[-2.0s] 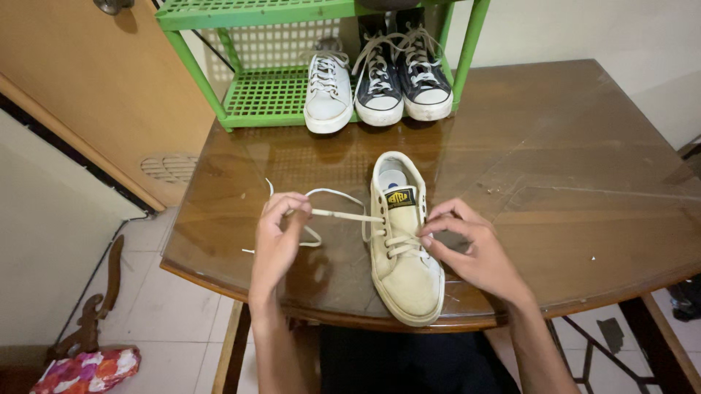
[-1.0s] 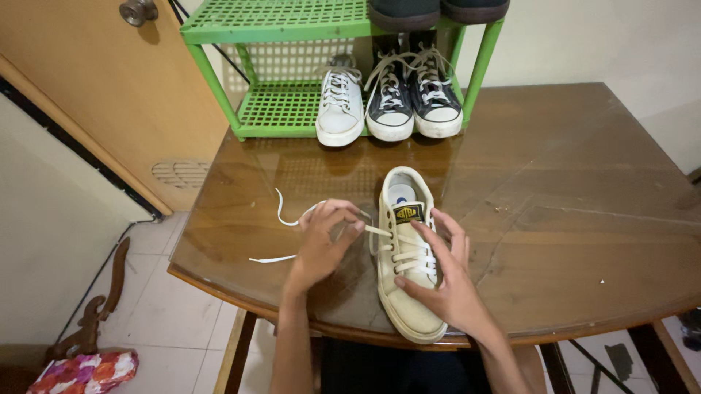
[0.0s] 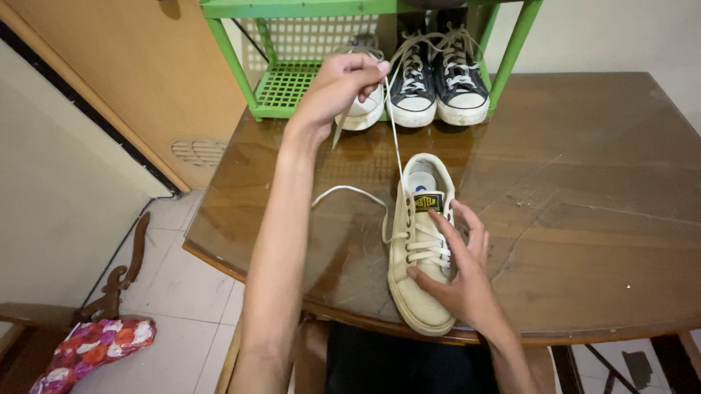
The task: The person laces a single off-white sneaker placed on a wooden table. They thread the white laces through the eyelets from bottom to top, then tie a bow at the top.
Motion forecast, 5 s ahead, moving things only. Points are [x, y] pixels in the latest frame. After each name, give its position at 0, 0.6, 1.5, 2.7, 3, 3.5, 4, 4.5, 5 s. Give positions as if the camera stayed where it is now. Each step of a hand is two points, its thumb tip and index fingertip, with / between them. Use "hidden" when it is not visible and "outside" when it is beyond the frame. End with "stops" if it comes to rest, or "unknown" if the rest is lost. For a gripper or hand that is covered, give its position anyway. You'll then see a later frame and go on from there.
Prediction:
off-white sneaker: [422, 245] [420, 245] [421, 247] [432, 247] [432, 247] [432, 247] [432, 247] [437, 252] [438, 251]
white shoelace: [403, 202] [401, 204] [376, 214] [439, 245] [447, 235] [442, 237] [440, 246] [433, 246] [438, 249]
left hand: [387, 69]/[383, 84] [381, 98]/[380, 109] [280, 179]/[282, 176] [275, 230]/[281, 225] [354, 196]/[357, 174] [347, 201]/[349, 187] [269, 250]/[280, 244] [437, 230]/[434, 219] [445, 231]/[445, 225]
right hand: [409, 273]/[430, 215] [408, 274]/[426, 214] [412, 274]/[432, 215] [481, 238]/[475, 230] [597, 234]/[606, 210] [571, 233]/[571, 216] [469, 299]/[456, 285] [447, 234]/[459, 229] [465, 229]/[459, 227]

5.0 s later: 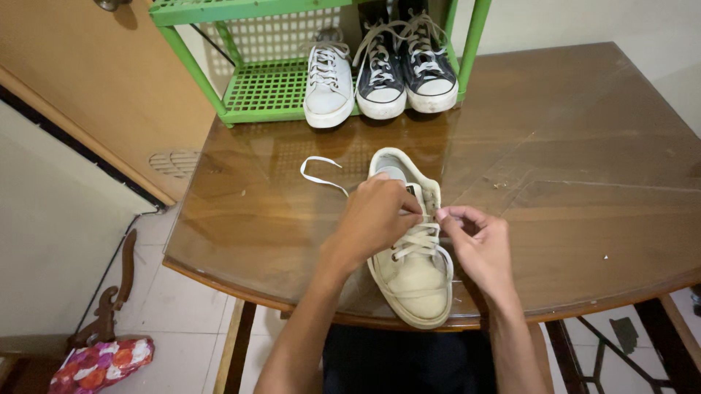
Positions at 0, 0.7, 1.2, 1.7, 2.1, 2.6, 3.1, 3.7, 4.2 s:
white shoelace: [415, 238] [413, 238] [414, 239] [413, 236] [411, 233] [409, 233] [416, 237] [421, 241] [433, 226]
left hand: [420, 220]/[420, 214] [415, 219]/[418, 212] [416, 221]/[422, 210] [405, 208]/[418, 198] [378, 231]/[387, 217] [351, 262]/[354, 232] [388, 253]/[393, 226] [406, 241]/[417, 220] [422, 236]/[424, 218]
right hand: [442, 215]/[436, 213] [440, 223]/[437, 219] [441, 219]/[442, 210] [443, 217]/[442, 215] [441, 215]/[445, 214] [445, 212]/[447, 213] [532, 189]/[530, 188] [440, 222]/[440, 217] [503, 206]/[500, 208]

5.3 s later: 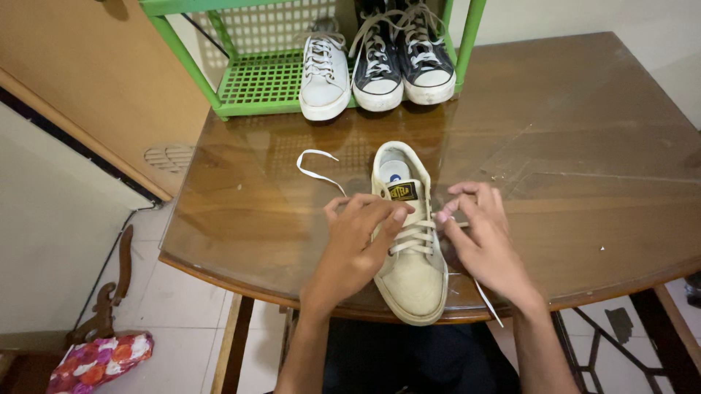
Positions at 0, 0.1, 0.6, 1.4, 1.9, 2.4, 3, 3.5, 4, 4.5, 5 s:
white shoelace: [417, 231] [417, 230] [416, 225] [413, 222] [414, 222] [402, 227] [406, 222] [406, 223] [410, 224] [408, 221] [395, 214]
left hand: [401, 217]/[408, 213] [401, 217]/[408, 212] [394, 219]/[402, 208] [320, 256]/[326, 240] [312, 254]/[322, 238] [318, 248]/[334, 233] [378, 210]/[375, 207] [360, 224]/[363, 228] [359, 217]/[367, 235] [375, 213]/[360, 204] [379, 209]/[372, 206]
right hand: [443, 218]/[447, 214] [449, 217]/[454, 212] [442, 213]/[445, 209] [444, 213]/[448, 214] [448, 214]/[451, 215] [430, 225]/[434, 225] [449, 209]/[456, 215] [479, 220]/[480, 226] [486, 294]/[461, 276] [473, 218]/[469, 212] [410, 206]/[414, 200]

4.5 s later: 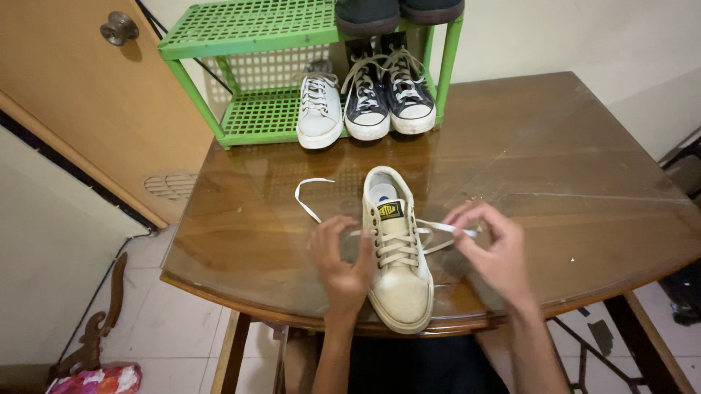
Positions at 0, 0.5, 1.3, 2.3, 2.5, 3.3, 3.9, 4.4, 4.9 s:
white shoelace: [398, 241] [386, 234] [379, 239] [382, 238] [380, 238] [379, 244] [373, 238] [372, 232] [371, 226]
left hand: [367, 232]/[353, 225] [371, 230]/[365, 228] [363, 232]/[362, 226] [370, 232]/[364, 225] [370, 231]/[364, 224] [362, 231]/[361, 225] [326, 246]/[329, 239] [349, 233]/[336, 221] [320, 214]/[326, 219]
right hand: [456, 237]/[452, 231] [399, 226]/[402, 221] [390, 233]/[399, 224] [383, 228]/[391, 221] [383, 230]/[384, 209] [381, 233]/[378, 219] [384, 229]/[384, 218] [390, 225]/[394, 224] [380, 243]/[393, 231]

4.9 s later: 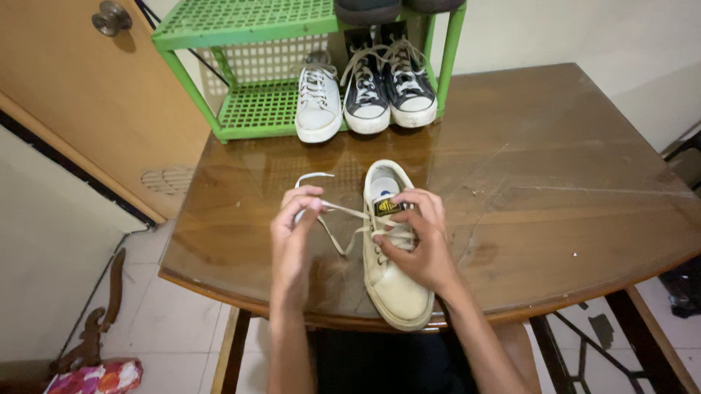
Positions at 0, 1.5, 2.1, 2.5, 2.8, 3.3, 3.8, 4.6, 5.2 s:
white shoelace: [369, 222] [382, 236] [388, 235] [387, 234] [389, 235] [370, 222] [361, 227] [361, 231] [315, 239]
left hand: [317, 210]/[323, 216] [358, 229]/[355, 223] [365, 232]/[360, 223] [363, 232]/[359, 223] [362, 231]/[358, 222] [343, 220]/[339, 214] [369, 175]/[365, 159] [294, 187]/[296, 179] [101, 281]/[112, 277]
right hand: [378, 240]/[391, 228] [399, 234]/[403, 215] [408, 218]/[401, 223] [413, 214]/[405, 187] [412, 224]/[402, 195] [384, 218]/[377, 203] [391, 237]/[392, 212] [396, 231]/[397, 210] [383, 243]/[394, 199]

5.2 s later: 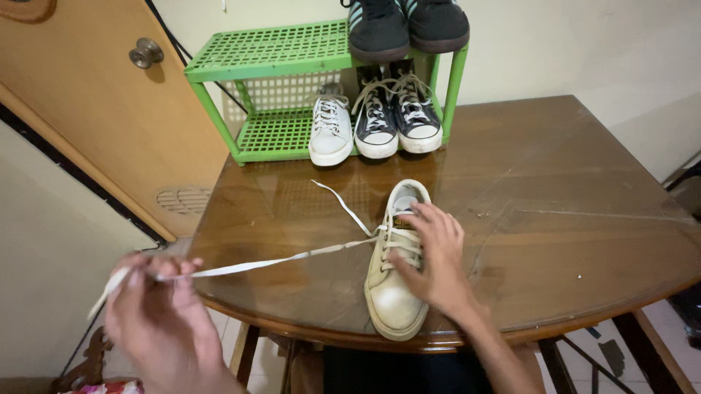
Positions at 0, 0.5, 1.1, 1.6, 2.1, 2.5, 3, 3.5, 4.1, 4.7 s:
white shoelace: [329, 250] [343, 255] [443, 232] [485, 236] [422, 243] [376, 237] [401, 249] [405, 255] [408, 260] [407, 262]
left hand: [140, 278]/[151, 274] [185, 283]/[190, 273] [375, 219]/[391, 220] [466, 232]/[470, 237] [371, 243]/[373, 240] [429, 265]/[438, 258] [399, 227]/[404, 223] [410, 235]/[408, 233] [420, 242]/[419, 239] [421, 245]/[419, 241]
right hand: [390, 257]/[401, 216] [401, 244]/[401, 233] [533, 224]/[520, 224] [606, 238]/[582, 260] [589, 248]/[584, 264] [445, 250]/[445, 265] [438, 230]/[438, 227] [435, 235]/[431, 233] [437, 243]/[436, 241] [435, 241]/[438, 238]

